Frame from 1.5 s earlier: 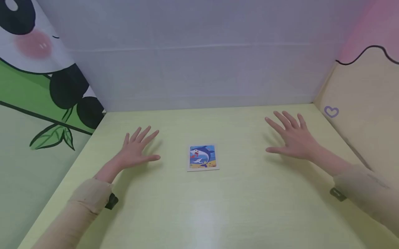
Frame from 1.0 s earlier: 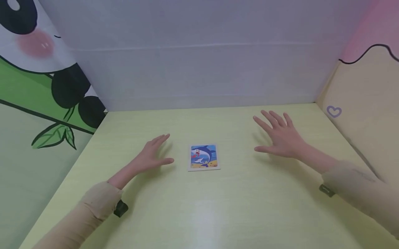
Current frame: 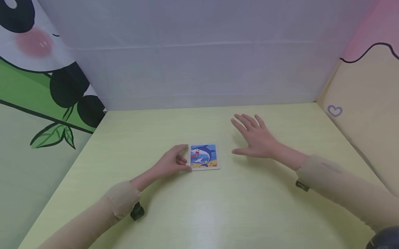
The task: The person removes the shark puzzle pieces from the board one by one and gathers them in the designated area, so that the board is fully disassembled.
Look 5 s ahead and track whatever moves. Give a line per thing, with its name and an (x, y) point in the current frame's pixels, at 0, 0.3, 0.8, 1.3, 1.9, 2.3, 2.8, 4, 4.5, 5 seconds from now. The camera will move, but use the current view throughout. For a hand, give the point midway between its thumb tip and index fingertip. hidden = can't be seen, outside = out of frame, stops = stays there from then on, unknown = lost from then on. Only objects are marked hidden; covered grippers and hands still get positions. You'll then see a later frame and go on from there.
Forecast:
right hand: (226, 136) (218, 139) (209, 143) (206, 146) stops

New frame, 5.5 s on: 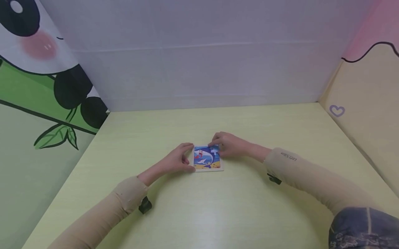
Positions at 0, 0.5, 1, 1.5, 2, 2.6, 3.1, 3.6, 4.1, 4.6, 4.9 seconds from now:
light blue corner puzzle piece: (214, 149) (219, 146) (236, 142) (254, 138) (268, 137) (277, 140) stops
right hand: (208, 149) (213, 146) (231, 141) (247, 138) (262, 136) (271, 139) (272, 140) (271, 141) (271, 141) (270, 140) (261, 138)

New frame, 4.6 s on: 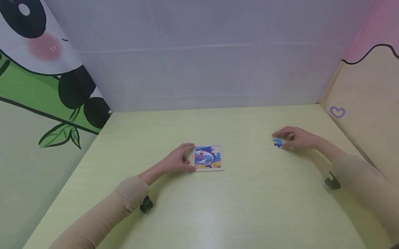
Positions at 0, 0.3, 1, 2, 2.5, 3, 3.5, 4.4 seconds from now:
dark blue edge puzzle piece: (208, 149) (208, 149) (208, 149) (208, 149) (207, 149) (208, 149) (208, 148) (217, 146)
right hand: (271, 141) (262, 139) (227, 144) (207, 151) (205, 150) (204, 149) (204, 149) (214, 145)

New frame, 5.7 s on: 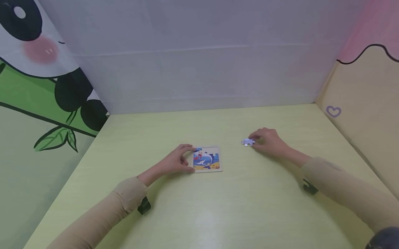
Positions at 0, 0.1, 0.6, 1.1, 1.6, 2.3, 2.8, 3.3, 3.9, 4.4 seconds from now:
dark blue edge puzzle piece: (248, 142) (249, 142) (256, 142) (258, 144) stops
right hand: (244, 142) (245, 142) (252, 143) (255, 144) (255, 143) (255, 143) (255, 144) (237, 142) (213, 143) (201, 150)

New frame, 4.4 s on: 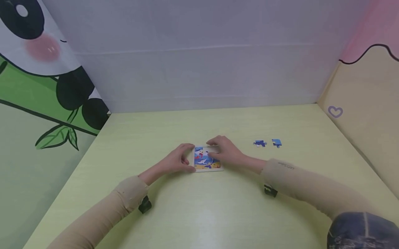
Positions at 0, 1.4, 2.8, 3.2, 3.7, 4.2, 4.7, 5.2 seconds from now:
blue and white corner puzzle piece: (198, 150) (199, 150) (199, 149) (201, 147) (210, 147) (223, 143) (233, 141) (238, 143)
right hand: (202, 149) (197, 154) (195, 150) (196, 148) (204, 147) (218, 143) (227, 141) (233, 143)

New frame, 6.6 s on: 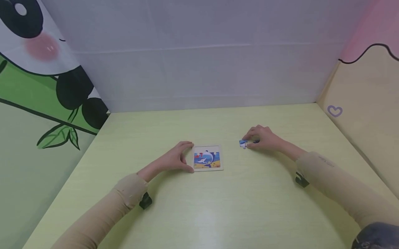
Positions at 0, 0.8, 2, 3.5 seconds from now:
right hand: (239, 144) (227, 139) (206, 156) (207, 156)

